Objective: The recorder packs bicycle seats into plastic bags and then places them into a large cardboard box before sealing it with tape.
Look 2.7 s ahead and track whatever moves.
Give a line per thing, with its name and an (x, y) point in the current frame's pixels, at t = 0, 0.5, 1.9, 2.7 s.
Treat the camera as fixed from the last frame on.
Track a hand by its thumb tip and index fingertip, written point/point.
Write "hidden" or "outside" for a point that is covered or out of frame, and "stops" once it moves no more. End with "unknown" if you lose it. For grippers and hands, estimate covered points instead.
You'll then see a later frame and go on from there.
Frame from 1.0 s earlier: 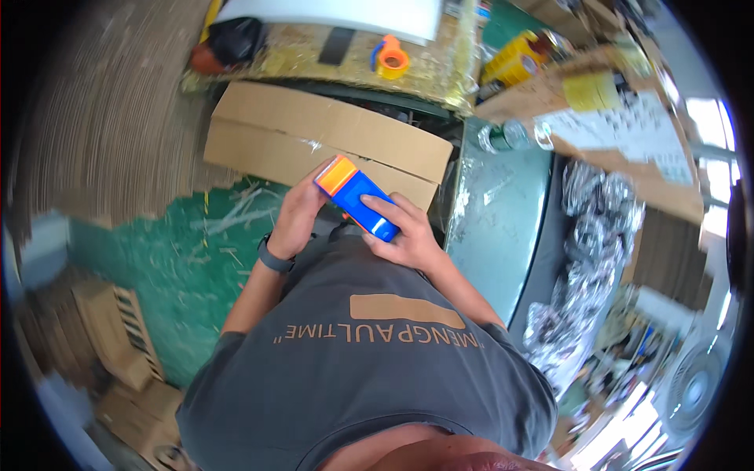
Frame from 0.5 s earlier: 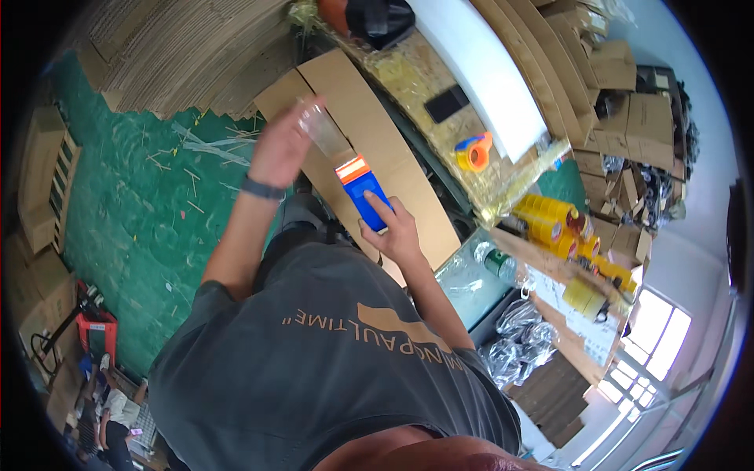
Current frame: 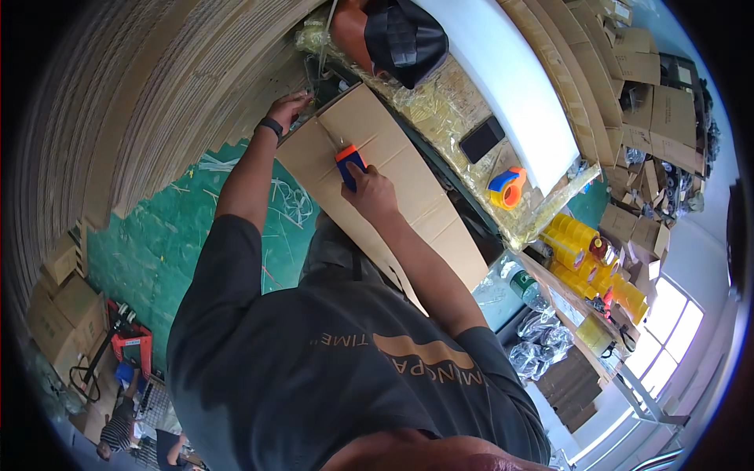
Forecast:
blue and orange tape dispenser: (351, 166) (364, 169) (452, 307) (411, 264)
left hand: (306, 98)/(309, 90) (347, 103)/(332, 97) (441, 261)/(448, 239) unknown
right hand: (348, 186)/(353, 163) (357, 191)/(362, 169) (450, 323)/(454, 307) (424, 263)/(419, 259)

